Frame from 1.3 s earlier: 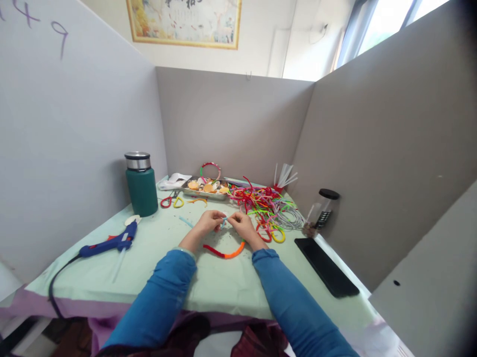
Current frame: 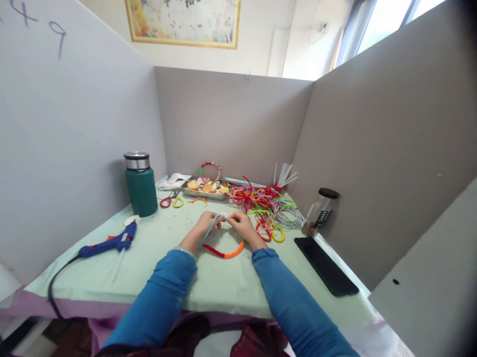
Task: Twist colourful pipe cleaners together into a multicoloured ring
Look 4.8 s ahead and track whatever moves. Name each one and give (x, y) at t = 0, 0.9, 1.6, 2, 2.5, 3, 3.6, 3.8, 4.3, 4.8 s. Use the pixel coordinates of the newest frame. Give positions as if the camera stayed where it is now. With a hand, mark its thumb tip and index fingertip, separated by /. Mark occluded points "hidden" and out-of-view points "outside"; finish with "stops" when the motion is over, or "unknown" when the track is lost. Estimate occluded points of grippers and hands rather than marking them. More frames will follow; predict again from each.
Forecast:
light blue pipe cleaner: (208, 224) (196, 207) (204, 207) (200, 207) (196, 206) (199, 196) (207, 202) (205, 200) (206, 207) (208, 208)

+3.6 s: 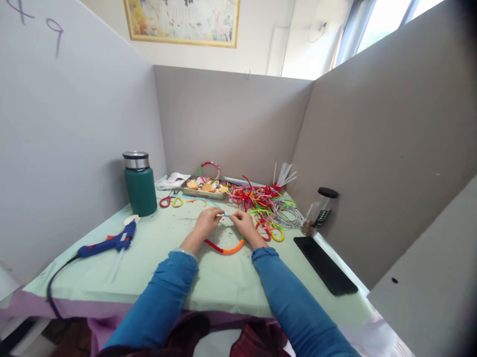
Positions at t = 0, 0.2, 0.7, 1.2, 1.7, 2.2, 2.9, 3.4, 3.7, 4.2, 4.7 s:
light blue pipe cleaner: (206, 201) (205, 199) (205, 206) (208, 208) (209, 208) (204, 211) (204, 212) (214, 229) (208, 227) (205, 203) (203, 211)
left hand: (221, 217)/(226, 214) (221, 217)/(227, 214) (221, 218)/(226, 216) (225, 218)/(226, 219) (226, 218)/(225, 223) (221, 220)/(223, 219) (222, 222)/(221, 219) (226, 216)/(223, 224) (228, 216)/(222, 227) (223, 210)/(222, 223) (224, 214)/(224, 216)

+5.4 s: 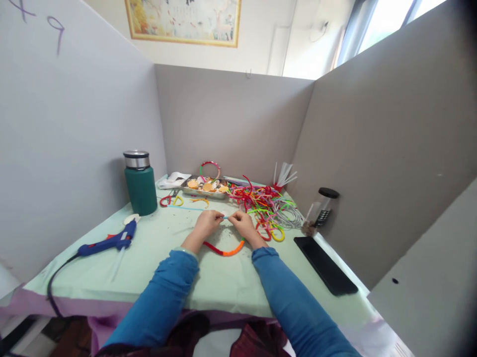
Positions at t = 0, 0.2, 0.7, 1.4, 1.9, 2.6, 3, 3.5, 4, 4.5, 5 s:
light blue pipe cleaner: (197, 209) (193, 217) (194, 217) (190, 226) (218, 224) (217, 227) (215, 228) stops

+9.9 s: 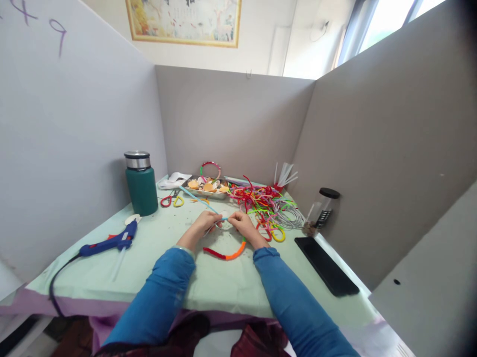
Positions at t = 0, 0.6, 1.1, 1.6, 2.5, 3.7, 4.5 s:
light blue pipe cleaner: (200, 200) (210, 204) (195, 218) (191, 225) hidden (205, 211) (207, 198)
left hand: (223, 215)/(221, 226) (223, 217)/(226, 215) stops

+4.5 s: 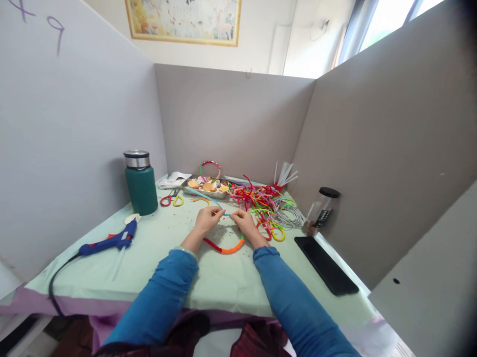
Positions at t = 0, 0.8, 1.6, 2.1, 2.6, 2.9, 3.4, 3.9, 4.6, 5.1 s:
light blue pipe cleaner: (207, 197) (201, 211) (219, 222) (220, 222) (219, 219) (221, 214) (199, 210) (205, 200) (206, 204) (198, 213)

